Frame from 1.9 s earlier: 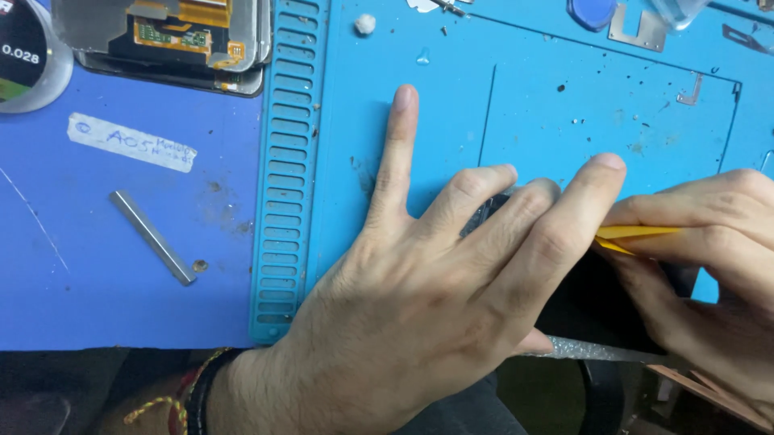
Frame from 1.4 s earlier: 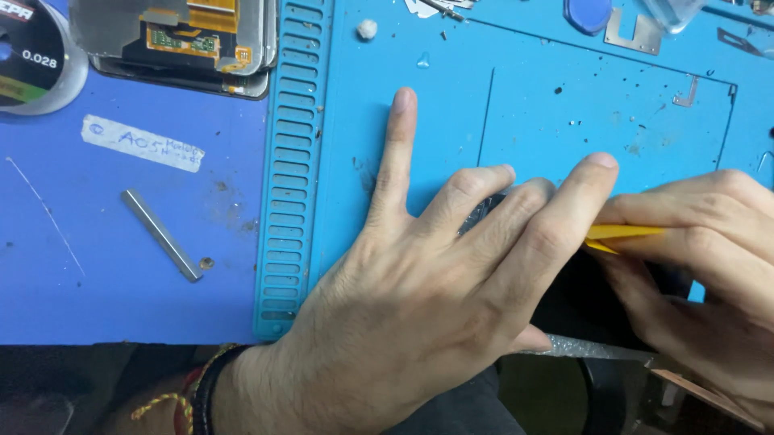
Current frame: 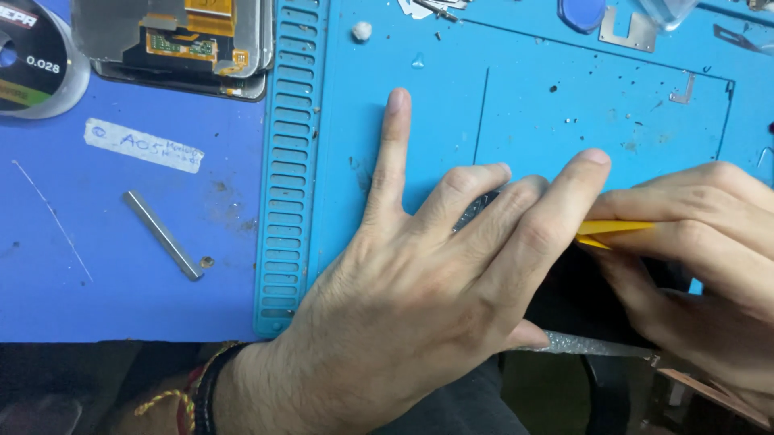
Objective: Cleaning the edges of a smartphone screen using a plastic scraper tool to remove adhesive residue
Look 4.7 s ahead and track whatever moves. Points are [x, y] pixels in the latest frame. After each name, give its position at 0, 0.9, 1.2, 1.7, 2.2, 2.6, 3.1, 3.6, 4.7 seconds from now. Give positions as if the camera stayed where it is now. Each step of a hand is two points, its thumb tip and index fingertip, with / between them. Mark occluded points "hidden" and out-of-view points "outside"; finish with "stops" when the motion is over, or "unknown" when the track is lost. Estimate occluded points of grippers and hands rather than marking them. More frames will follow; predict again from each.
folded yellow plastic scraper: [603, 230] [611, 232] [615, 235] [605, 236] [600, 234] [605, 230] [606, 230] [609, 233] [614, 255]
left hand: [555, 349]/[594, 157] [545, 352]/[598, 159] [557, 349]/[599, 161] [547, 351]/[598, 159] [556, 352]/[600, 157] [569, 354]/[600, 157] [564, 350]/[600, 157] [550, 355]/[604, 159] [549, 355]/[610, 163]
right hand: [599, 242]/[592, 232] [610, 247]/[599, 232] [620, 247]/[608, 231] [605, 255]/[604, 244] [597, 242]/[587, 233] [600, 244]/[588, 228] [600, 240]/[591, 228] [607, 245]/[601, 230] [606, 265]/[606, 253]

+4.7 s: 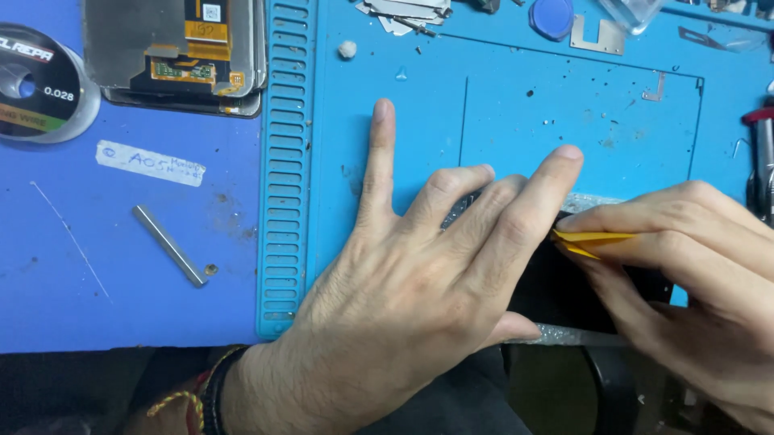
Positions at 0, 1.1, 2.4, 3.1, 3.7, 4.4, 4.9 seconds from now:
folded yellow plastic scraper: [585, 240] [580, 237] [667, 310] [675, 317] outside outside outside
left hand: [536, 342]/[563, 154] [542, 339]/[565, 155] [594, 223]/[576, 219] [568, 159]/[529, 166] [436, 319]/[399, 359] outside [211, 413]/[205, 411]
right hand: [579, 251]/[578, 239] [574, 242]/[572, 232] [666, 315]/[668, 313] [662, 322]/[663, 312] outside [764, 283]/outside [739, 269]/outside

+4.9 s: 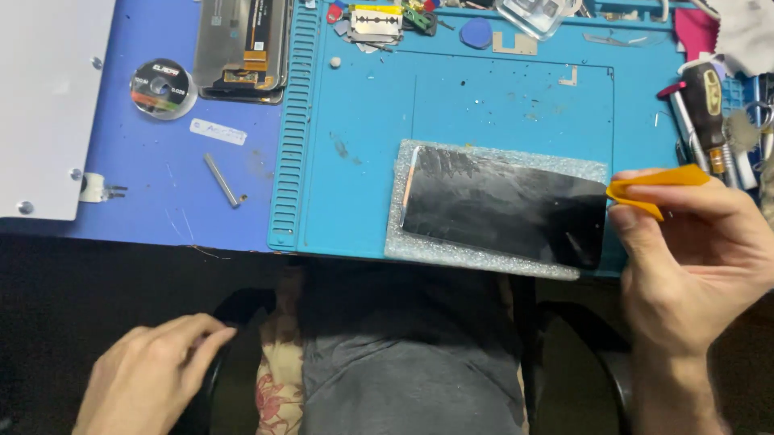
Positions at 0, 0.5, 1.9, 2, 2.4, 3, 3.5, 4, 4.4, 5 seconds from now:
folded yellow plastic scraper: [651, 187] [554, 169] [476, 162] [476, 163] [473, 166] [473, 163] [470, 165] [449, 158] [467, 162] [480, 163]
left hand: [226, 339]/[223, 342] [417, 164]/[432, 160] [440, 236]/[411, 131] stops
right hand: [618, 198]/[647, 195] [535, 191]/[541, 180] [483, 167]/[476, 164] [479, 171]/[476, 166] [477, 166]/[469, 169] [477, 165]/[466, 162] [473, 168]/[467, 166] [447, 164]/[444, 160] [470, 165]/[465, 162] [484, 162]/[473, 161]

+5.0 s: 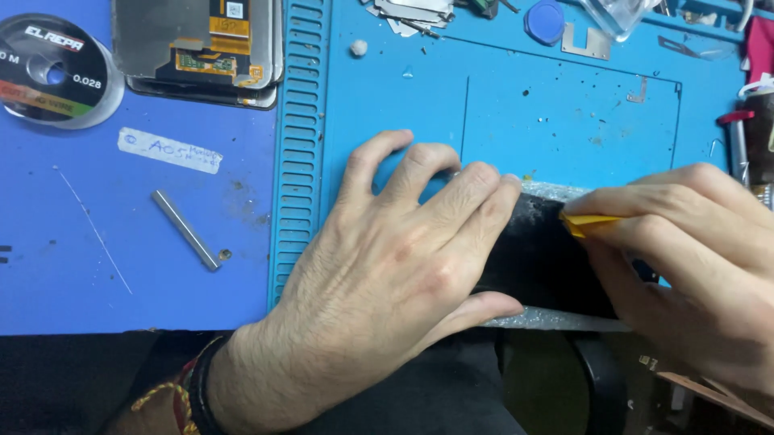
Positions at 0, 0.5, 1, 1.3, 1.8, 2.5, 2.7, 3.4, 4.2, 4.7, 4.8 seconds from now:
folded yellow plastic scraper: [587, 224] [558, 219] [547, 213] [558, 222] [545, 216] [576, 221] [547, 214] [576, 214] [546, 211] stops
left hand: [514, 310]/[502, 179] [512, 311]/[504, 181] [518, 313]/[505, 184] [513, 312]/[502, 177] [517, 312]/[507, 179] [514, 312]/[503, 175] [516, 311]/[505, 175] [517, 316]/[515, 175] [518, 315]/[517, 173] [521, 313]/[510, 172] [521, 315]/[517, 170]
right hand: [591, 221]/[577, 220] [558, 231]/[556, 224] [555, 206]/[547, 216] [558, 237]/[550, 222] [544, 218]/[545, 225] [579, 227]/[572, 220] [557, 224]/[552, 219] [581, 219]/[578, 222] [549, 224]/[540, 212] [540, 210]/[531, 199] [553, 219]/[538, 203]

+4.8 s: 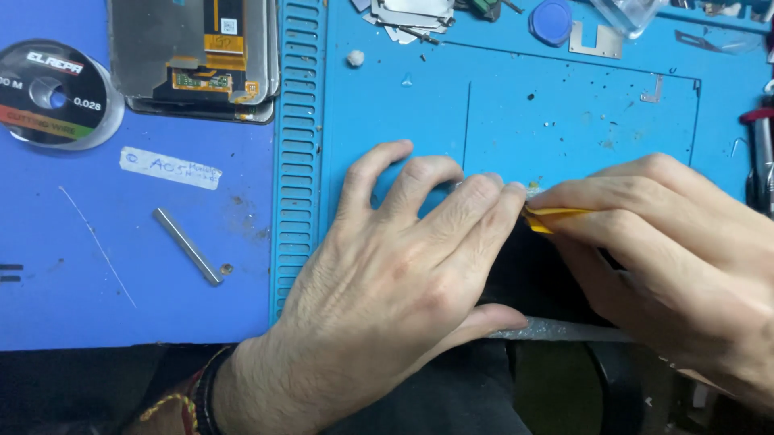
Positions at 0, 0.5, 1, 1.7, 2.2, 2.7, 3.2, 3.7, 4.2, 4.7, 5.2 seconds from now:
folded yellow plastic scraper: [547, 216] [536, 215] [611, 233] [557, 208] [578, 213] [538, 213] [595, 216] [615, 199] [567, 214] [571, 217] [546, 213]
left hand: [523, 327]/[515, 182] [517, 325]/[507, 185] [560, 349]/[536, 168] [500, 313]/[480, 181] [500, 327]/[481, 188] [499, 322]/[473, 191] [497, 328]/[473, 194] stops
right hand: [554, 230]/[538, 215] [542, 225]/[533, 212] [611, 248]/[607, 232] [556, 227]/[545, 211] [582, 231]/[569, 214] [547, 245]/[533, 216] [584, 227]/[567, 210] [601, 222]/[583, 189] [588, 228]/[558, 210] [578, 222]/[553, 205] [557, 219]/[536, 207]

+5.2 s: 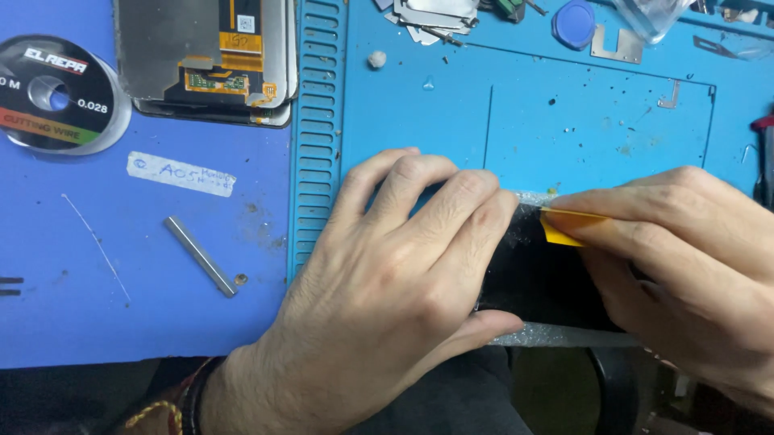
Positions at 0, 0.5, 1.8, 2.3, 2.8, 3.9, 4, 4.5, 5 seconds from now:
folded yellow plastic scraper: [568, 225] [592, 231] [575, 233] [605, 237] [565, 230] [610, 251] [581, 245] [599, 248] [579, 248]
left hand: [519, 342]/[501, 209] [521, 345]/[497, 217] [520, 334]/[512, 204] [516, 343]/[515, 208] [515, 341]/[515, 202] [516, 342]/[508, 211] [514, 343]/[512, 210] [519, 343]/[508, 218] [517, 340]/[512, 210]
right hand: [580, 231]/[559, 219] [593, 244]/[578, 224] [589, 238]/[568, 232] [614, 248]/[595, 231] [582, 239]/[566, 230] [609, 262]/[600, 252] [588, 261]/[576, 243] [598, 263]/[587, 243] [590, 254]/[579, 249]

